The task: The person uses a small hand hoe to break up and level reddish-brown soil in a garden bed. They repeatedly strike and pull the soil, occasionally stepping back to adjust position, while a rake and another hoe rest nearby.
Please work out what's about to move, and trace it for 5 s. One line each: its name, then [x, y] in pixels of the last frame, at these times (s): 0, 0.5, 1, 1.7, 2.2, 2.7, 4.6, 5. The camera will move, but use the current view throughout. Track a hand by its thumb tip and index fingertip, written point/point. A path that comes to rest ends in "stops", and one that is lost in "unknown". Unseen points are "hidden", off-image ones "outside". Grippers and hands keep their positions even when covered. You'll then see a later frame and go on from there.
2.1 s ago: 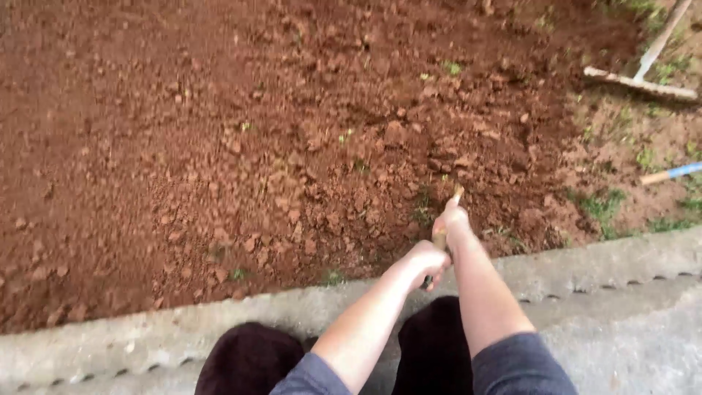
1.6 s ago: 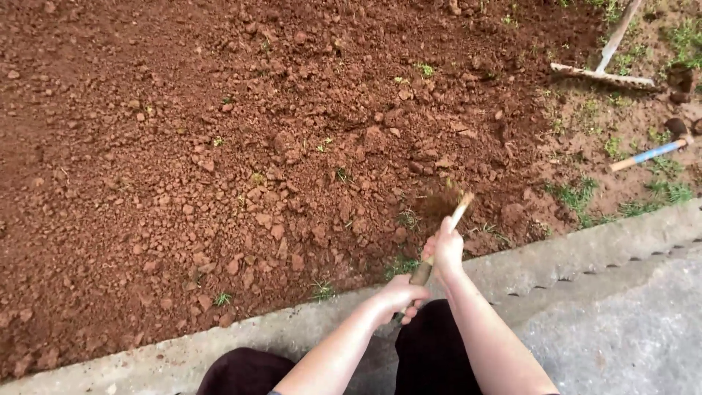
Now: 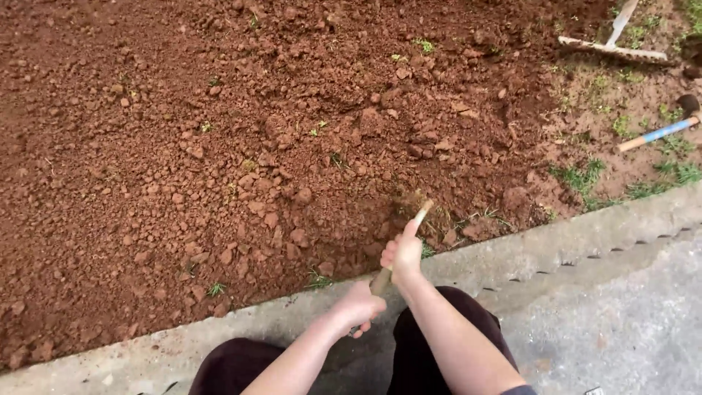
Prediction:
small hand hoe with pale green handle: [397, 255] [364, 259] [274, 280] [300, 274] [351, 235] [369, 232] [367, 234] [424, 215]
left hand: [374, 306]/[382, 295] [338, 312]/[344, 295] [241, 338]/[255, 316] [273, 333]/[281, 323] [321, 272]/[324, 264] [362, 279]/[355, 279] [373, 279]/[364, 280] [416, 270]/[413, 269]
right hand: [409, 218]/[402, 241] [380, 220]/[374, 245] [310, 238]/[288, 268] [326, 237]/[312, 263] [384, 192]/[366, 218] [394, 185]/[378, 218] [378, 187]/[370, 212] [449, 165]/[432, 200]

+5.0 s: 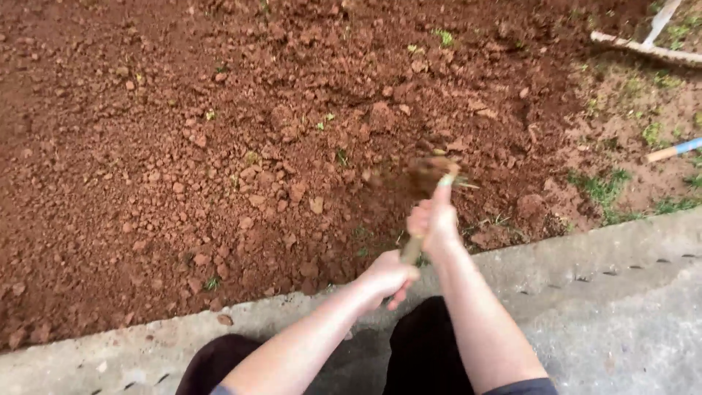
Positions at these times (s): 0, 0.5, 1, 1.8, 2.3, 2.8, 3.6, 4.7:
small hand hoe with pale green handle: [424, 225] [375, 263] [369, 261] [383, 255] [348, 264] [350, 272] [377, 250] [497, 260]
left hand: [413, 282]/[410, 281] [371, 323]/[373, 314] [369, 327]/[363, 326] [349, 297]/[358, 325] [327, 204]/[330, 221] [348, 195]/[338, 212] [391, 188]/[383, 205] [325, 280]/[314, 272]
right hand: [454, 174]/[433, 210] [396, 215]/[385, 245] [370, 241]/[362, 256] [377, 257]/[380, 272] [359, 306]/[389, 290] [362, 300]/[356, 322] [378, 288]/[381, 302] [499, 289]/[499, 276]

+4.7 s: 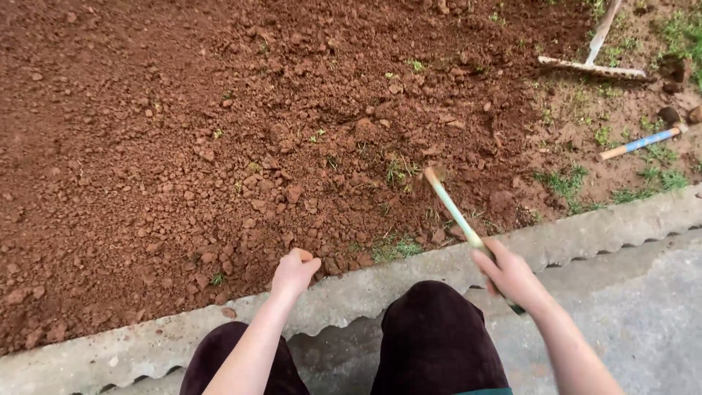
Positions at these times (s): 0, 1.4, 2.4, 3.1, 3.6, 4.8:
small hand hoe with pale green handle: [469, 233] [338, 246] [397, 236] [329, 248] [384, 243] [447, 197]
left hand: [321, 261]/[311, 257] [360, 318]/[338, 298] [368, 317]/[341, 306] [360, 233]/[343, 256] [410, 226]/[401, 249] [472, 192]/[467, 197]
right hand: [472, 256]/[474, 249] [350, 256]/[350, 238] [405, 248]/[420, 245] [344, 254]/[352, 247] [414, 261]/[427, 253] [471, 217]/[479, 215]

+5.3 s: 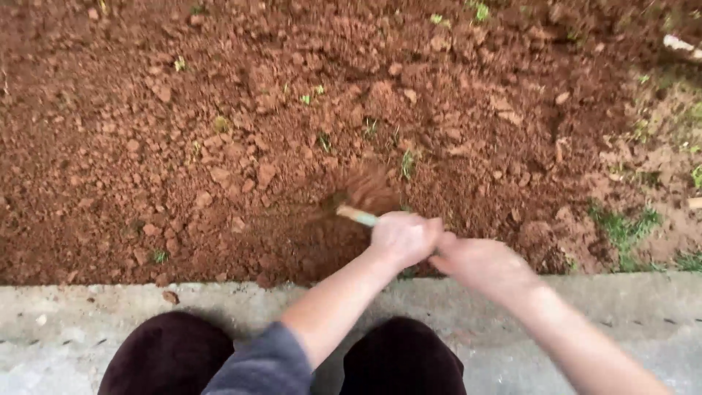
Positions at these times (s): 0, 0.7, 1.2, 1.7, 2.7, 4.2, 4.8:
small hand hoe with pale green handle: [404, 234] [331, 220] [408, 228] [429, 232] [485, 284] [474, 281] [529, 261]
left hand: [434, 235]/[425, 242] [361, 210]/[352, 220] [447, 231]/[425, 238] [459, 236]/[438, 246] [476, 295]/[451, 297] [471, 300]/[456, 327] [525, 269]/[511, 300]
right hand: [446, 271]/[437, 240] [364, 245]/[376, 233] [434, 265]/[449, 251] [449, 259]/[462, 249] [528, 252]/[509, 258] [513, 249]/[490, 257] [556, 231]/[529, 242]

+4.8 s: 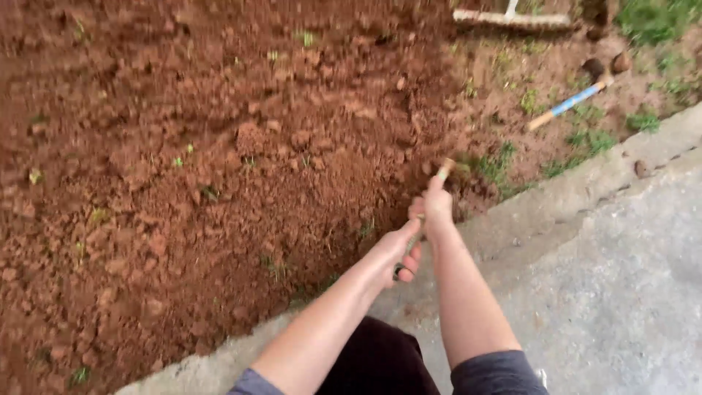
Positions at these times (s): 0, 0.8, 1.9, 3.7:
small hand hoe with pale green handle: [424, 214] [459, 179] [453, 225] [185, 333]
left hand: [418, 222]/[419, 252] [456, 195]/[452, 220] [449, 234]/[425, 246] [158, 371]/[163, 377]
right hand: [437, 180]/[423, 198] [478, 150]/[461, 168] [475, 198]/[457, 212] [210, 278]/[200, 305]

